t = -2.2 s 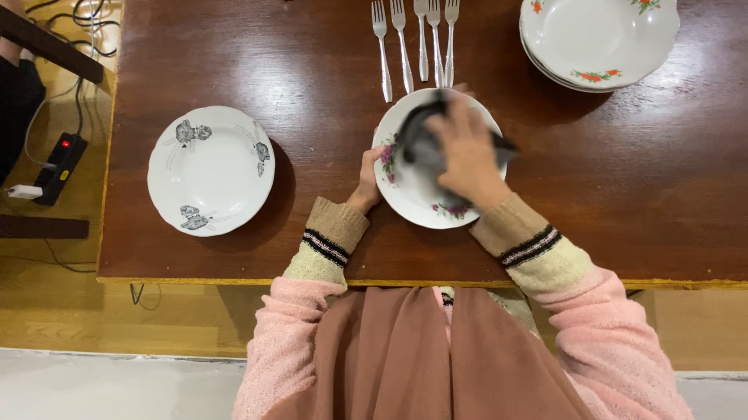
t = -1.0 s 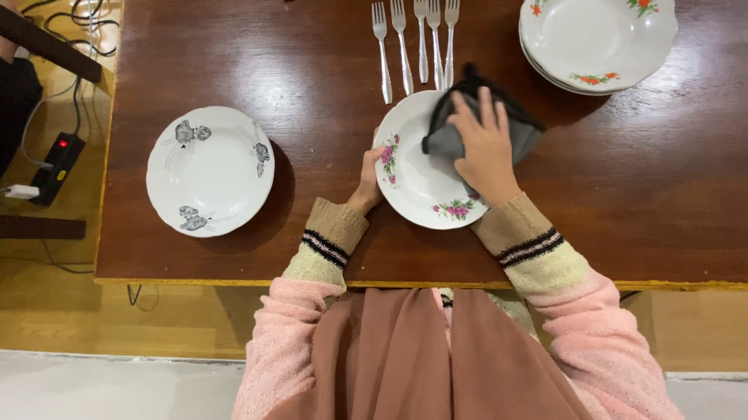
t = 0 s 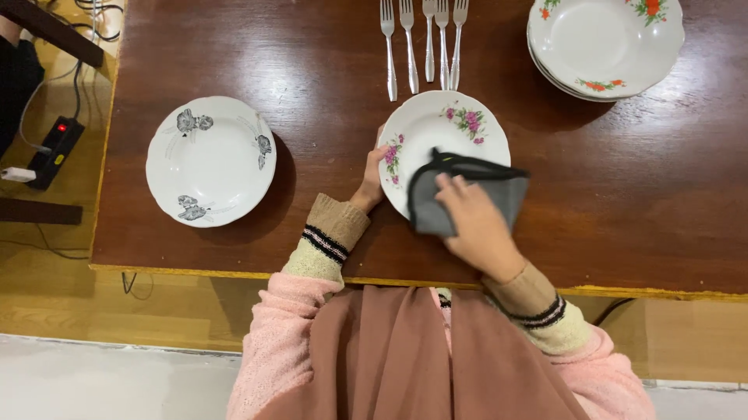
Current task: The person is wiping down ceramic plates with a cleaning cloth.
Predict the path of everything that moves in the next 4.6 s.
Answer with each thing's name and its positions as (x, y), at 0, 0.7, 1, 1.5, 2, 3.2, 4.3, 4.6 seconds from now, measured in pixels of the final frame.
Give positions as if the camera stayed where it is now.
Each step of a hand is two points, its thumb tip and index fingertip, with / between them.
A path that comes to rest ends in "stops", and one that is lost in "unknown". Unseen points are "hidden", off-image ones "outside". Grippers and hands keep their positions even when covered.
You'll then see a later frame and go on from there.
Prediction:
white plate with purple flowers: (444, 160) (440, 160) (429, 132) (432, 136) (443, 151) (439, 149) stops
gray cloth with black trim: (465, 195) (544, 191) (497, 116) (452, 135) (455, 146) (501, 118) (475, 131) (458, 141)
left hand: (387, 127)/(411, 128) (351, 134)/(384, 115) (364, 118)/(381, 116) (368, 119)/(384, 113) (376, 123)/(390, 123) (356, 124)/(401, 128) stops
right hand: (448, 238)/(440, 194) (485, 200)/(512, 170) (483, 117)/(501, 106) (424, 161)/(414, 141) (422, 176)/(412, 157) (478, 126)/(473, 100) (447, 172)/(440, 143) (438, 164)/(423, 149)

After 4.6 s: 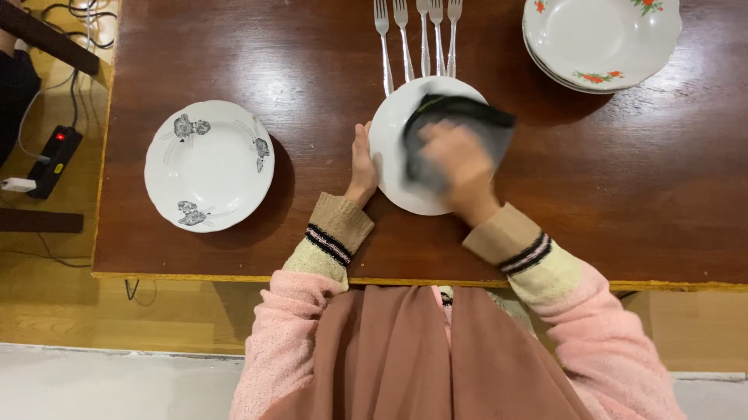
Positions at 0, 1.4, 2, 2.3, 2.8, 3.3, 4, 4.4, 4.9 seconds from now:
gray cloth with black trim: (453, 140) (423, 162) (457, 130) (457, 130) (480, 117) (484, 119) (426, 147) (464, 132) (465, 138)
left hand: (355, 125)/(394, 127) (380, 126)/(394, 136) (362, 122)/(395, 130) (359, 123)/(396, 129) (356, 125)/(399, 130) (356, 125)/(395, 124) (374, 125)/(397, 133) stops
right hand: (434, 164)/(419, 149) (402, 197)/(387, 170) (439, 166)/(423, 135) (422, 172)/(419, 137) (464, 147)/(444, 118) (461, 152)/(454, 116) (406, 186)/(383, 171) (448, 158)/(432, 138) (439, 182)/(431, 144)

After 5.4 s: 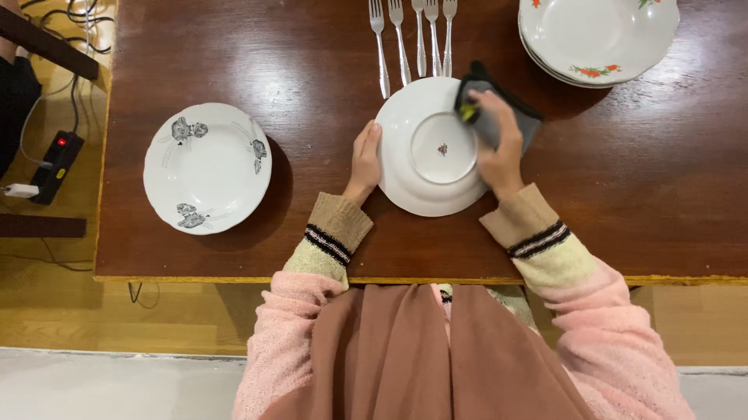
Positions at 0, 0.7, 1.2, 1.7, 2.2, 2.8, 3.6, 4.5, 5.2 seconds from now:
gray cloth with black trim: (497, 112) (416, 174) (419, 168) (431, 140) (462, 118) (429, 150) (460, 126) (409, 163) (473, 108)
left hand: (375, 119)/(392, 132) (376, 121)/(387, 132) (376, 121)/(387, 133) (358, 120)/(390, 125) (352, 120)/(394, 128) (379, 121)/(395, 128) (380, 120)/(394, 129) (375, 122)/(388, 130) (352, 122)/(396, 128)
right hand: (469, 128)/(471, 102) (403, 207)/(383, 187) (407, 186)/(387, 181) (404, 184)/(395, 150) (453, 154)/(424, 125) (409, 189)/(397, 163) (447, 159)/(430, 131) (405, 191)/(381, 181) (451, 128)/(440, 107)

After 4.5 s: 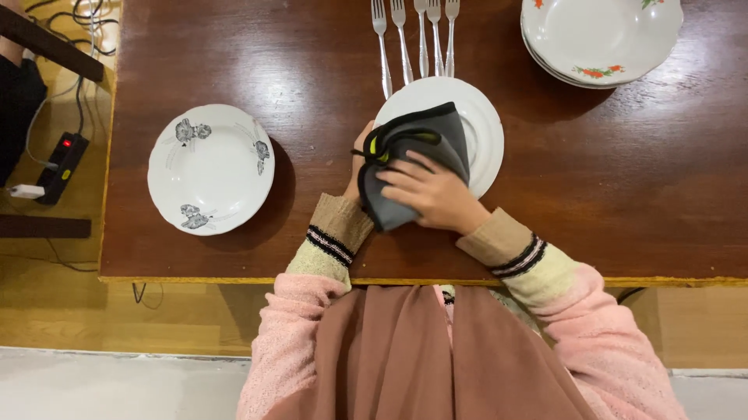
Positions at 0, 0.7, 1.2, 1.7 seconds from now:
gray cloth with black trim: (411, 163) (475, 108) (441, 99) (462, 94)
left hand: (378, 123)/(391, 130) (355, 122)/(399, 128) (357, 127)/(389, 111) (356, 130)/(384, 116)
right hand: (408, 190)/(383, 181) (454, 128)/(442, 107) (424, 126)/(399, 102) (448, 111)/(429, 83)

